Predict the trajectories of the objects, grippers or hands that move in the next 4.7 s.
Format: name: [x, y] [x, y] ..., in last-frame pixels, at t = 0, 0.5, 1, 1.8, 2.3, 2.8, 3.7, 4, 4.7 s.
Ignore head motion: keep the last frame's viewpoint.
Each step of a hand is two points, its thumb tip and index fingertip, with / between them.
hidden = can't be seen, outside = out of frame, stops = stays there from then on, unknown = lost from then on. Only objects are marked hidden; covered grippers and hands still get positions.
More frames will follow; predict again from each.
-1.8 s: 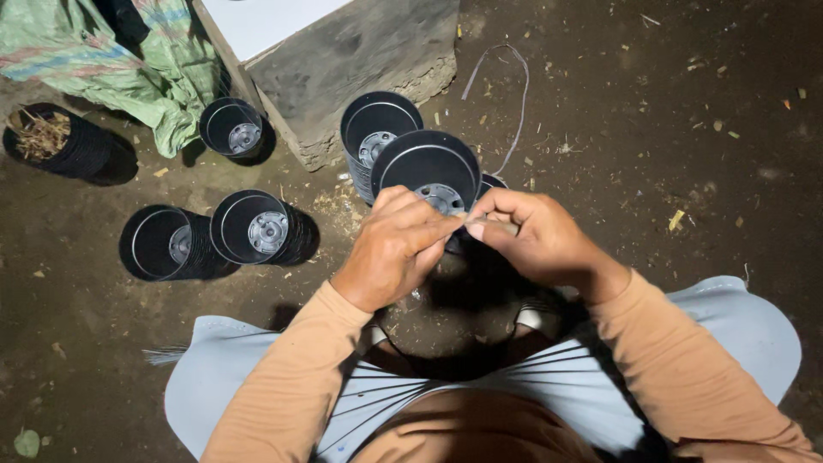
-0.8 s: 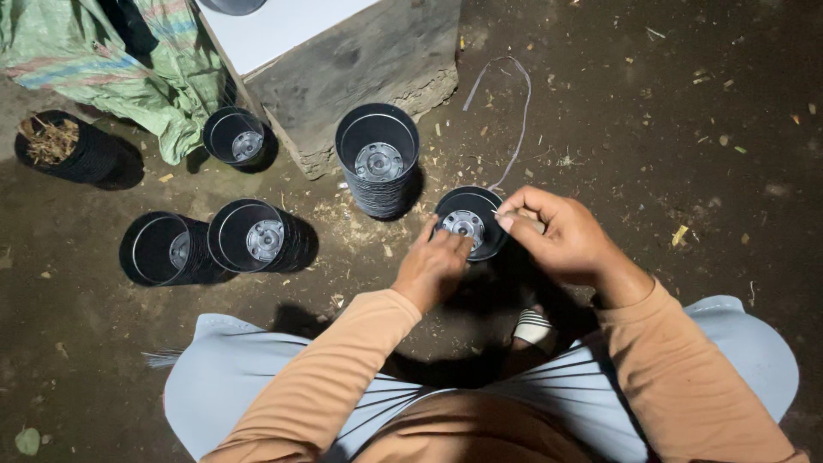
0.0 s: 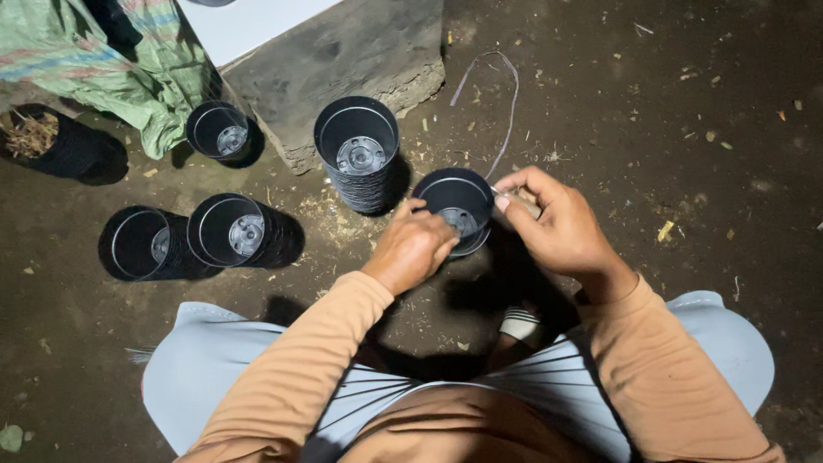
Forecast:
small awl with wooden handle: [522, 205] [504, 228] [496, 230] [491, 240] [526, 212] [562, 177] [491, 239] stops
black plastic plant pot: [453, 208] [456, 214] [451, 222] [436, 202] [429, 184] [504, 213] [446, 209] [441, 211] [432, 204]
left hand: [455, 243]/[452, 240] [448, 214]/[454, 198] [448, 225]/[454, 207] [455, 239]/[464, 228] [448, 244]/[463, 227] [482, 289]/[499, 253] [445, 228]/[449, 210] [446, 230]/[452, 211] [455, 244]/[466, 222]
right hand: [502, 202]/[499, 191] [487, 225]/[489, 209] [476, 230]/[480, 213] [470, 238]/[479, 226] [529, 216]/[512, 210] [540, 183]/[536, 174] [473, 237]/[474, 219] [470, 240]/[471, 224] [470, 242]/[477, 230]

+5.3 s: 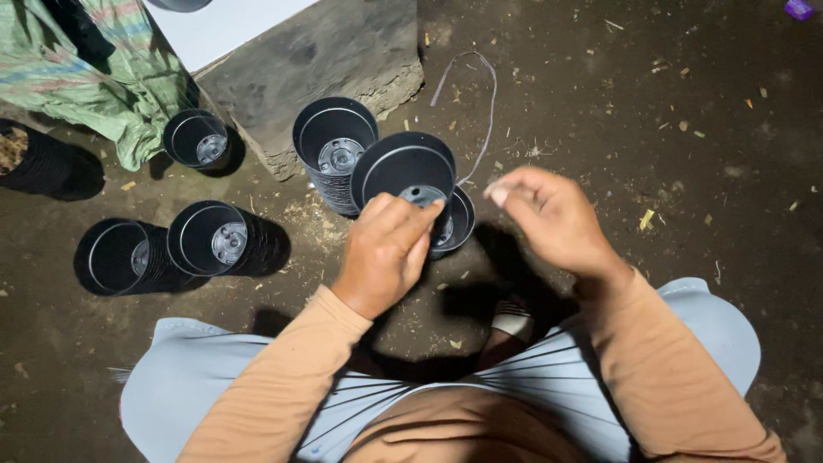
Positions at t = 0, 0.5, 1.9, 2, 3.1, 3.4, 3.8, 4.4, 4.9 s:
small awl with wooden handle: [504, 198] [530, 174] [465, 235] [466, 235] [500, 229] [498, 227] [502, 212] [508, 212] [491, 222]
black plastic plant pot: [405, 181] [492, 225] [426, 223] [426, 223] [415, 164] [328, 92] [332, 136] stops
black plastic plant pot: [449, 221] [449, 221] [449, 221] [449, 221] [449, 221] [449, 221] [431, 218] stops
left hand: [426, 236]/[440, 204] [472, 299]/[483, 267] [425, 227]/[430, 214] [426, 228]/[430, 215] [424, 231]/[442, 210] [361, 168]/[369, 144] [444, 258]/[444, 231] [435, 250]/[438, 250] [433, 215]/[439, 201]
right hand: [498, 194]/[489, 192] [516, 187]/[520, 180] [447, 237]/[447, 221] [449, 237]/[447, 222] [482, 232]/[472, 224] [480, 230]/[474, 221] [484, 212]/[481, 203] [492, 213]/[493, 205] [471, 221]/[473, 203]

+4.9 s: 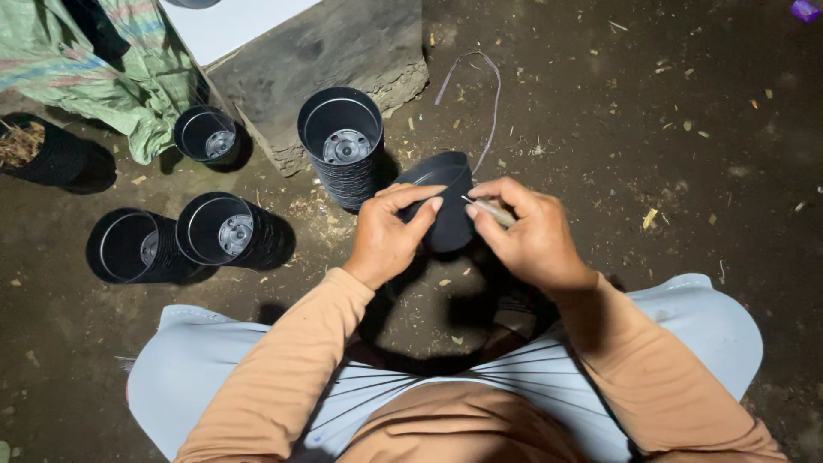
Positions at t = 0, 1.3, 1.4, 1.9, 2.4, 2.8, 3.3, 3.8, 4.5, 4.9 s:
small awl with wooden handle: [494, 212] [499, 221] [510, 206] [540, 168] [534, 165] [484, 223] [478, 229] [475, 231] [516, 209] [511, 184]
black plastic plant pot: [437, 201] [422, 187] [410, 173] [493, 210] [487, 214] [438, 224] [436, 225] [421, 204] [419, 193] [449, 205]
left hand: [437, 204]/[444, 191] [437, 221]/[447, 206] [432, 216]/[441, 198] [477, 282]/[485, 244] [462, 272]/[470, 259] [431, 222]/[435, 211] [435, 224]/[438, 211] [442, 234]/[445, 221] [446, 240]/[452, 227] [477, 276]/[485, 250]
right hand: [475, 211]/[477, 193] [485, 221]/[473, 219] [495, 205]/[481, 204] [521, 179]/[516, 168] [514, 170]/[510, 165] [463, 223]/[467, 206] [458, 229]/[462, 216] [459, 231]/[464, 223] [514, 216]/[496, 206] [489, 187]/[488, 180]

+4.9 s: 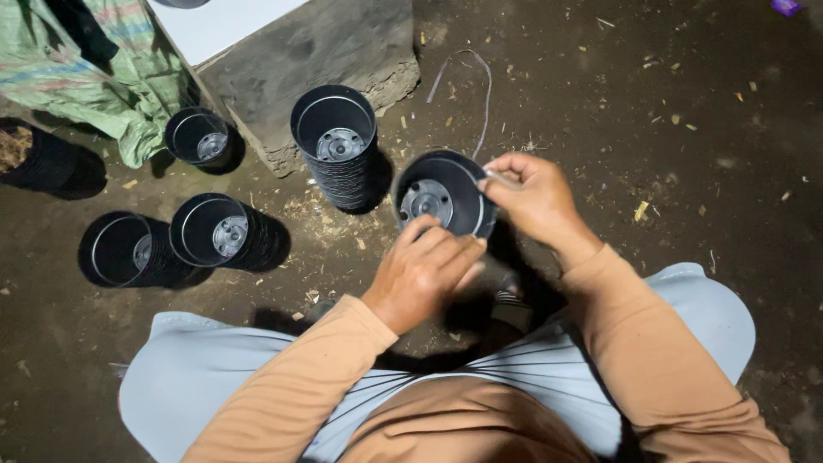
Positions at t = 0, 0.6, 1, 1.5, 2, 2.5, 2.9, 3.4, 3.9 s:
small awl with wooden handle: [504, 179] [524, 175] [526, 167] [468, 226] [465, 229] [475, 223] [519, 204] [497, 210] [494, 217]
black plastic plant pot: [444, 201] [485, 226] [443, 211] [426, 216] [415, 209] [416, 193] [335, 67] [332, 125] [332, 125]
left hand: [474, 269]/[481, 243] [459, 282]/[474, 267] [443, 241]/[445, 233] [427, 221]/[431, 208] [429, 230]/[435, 214] [434, 232]/[445, 216] [358, 150]/[366, 128] [436, 249]/[434, 218] [435, 248]/[428, 243]
right hand: [483, 182]/[482, 175] [512, 190]/[507, 178] [508, 163]/[501, 148] [451, 228]/[451, 215] [449, 232]/[454, 218] [458, 227]/[458, 215] [494, 206]/[486, 193] [482, 215]/[472, 201] [479, 223]/[474, 205]

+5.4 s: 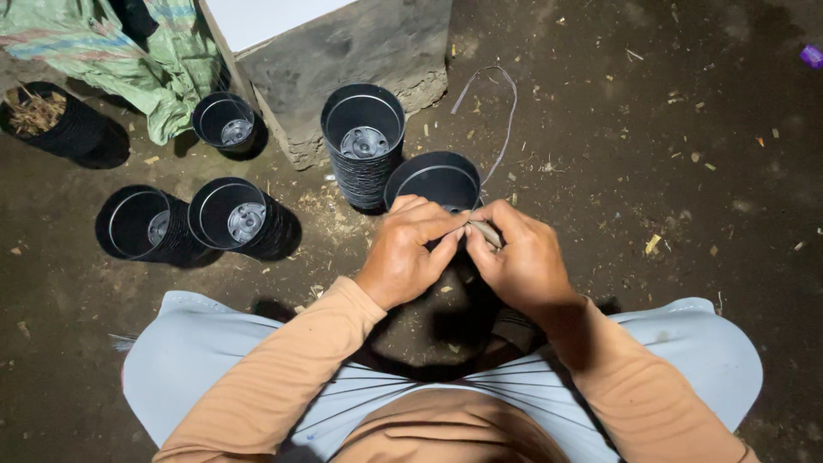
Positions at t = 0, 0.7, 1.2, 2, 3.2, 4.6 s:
small awl with wooden handle: [486, 233] [515, 196] [552, 184] [479, 234] [501, 240] [538, 181]
black plastic plant pot: [433, 197] [450, 186] [512, 230] [440, 212] [436, 206] [456, 224]
left hand: [458, 234]/[467, 220] [471, 254]/[483, 231] [474, 286]/[490, 269] [440, 222]/[445, 206] [454, 253]/[469, 231] [448, 247]/[451, 240]
right hand: [468, 229]/[476, 218] [487, 198]/[491, 199] [536, 202]/[542, 195] [463, 235]/[462, 216] [486, 246]/[476, 238] [520, 173]/[519, 163]

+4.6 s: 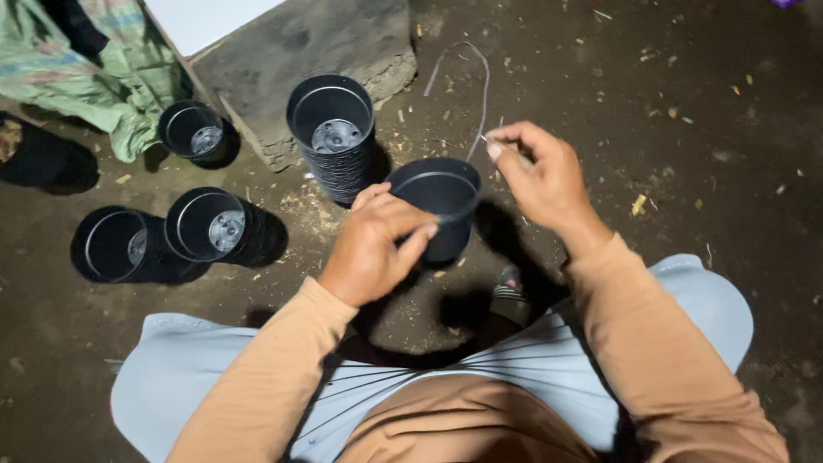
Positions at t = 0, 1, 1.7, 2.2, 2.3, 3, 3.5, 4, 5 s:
small awl with wooden handle: [514, 154] [459, 220] [491, 217] [495, 213] [502, 202] [502, 194] [488, 197] [478, 206] [505, 158]
black plastic plant pot: [435, 207] [416, 211] [411, 168] [326, 102] [329, 113] stops
black plastic plant pot: [433, 204] [433, 204] [433, 204] [433, 204] [433, 204] [432, 200] [436, 188] [428, 201] [403, 153]
left hand: [430, 232]/[432, 224] [420, 216]/[422, 203] [419, 220]/[428, 205] [351, 138]/[346, 105] [390, 177]/[386, 147] [433, 237]/[433, 236] [430, 191]/[436, 176] [432, 202]/[436, 187] [435, 217]/[442, 196]
right hand: [496, 148]/[493, 137] [441, 223]/[442, 210] [473, 226]/[462, 212] [481, 220]/[473, 208] [486, 206]/[476, 194] [486, 200]/[485, 182] [471, 198]/[470, 179] [460, 207]/[459, 192] [488, 162]/[485, 174]

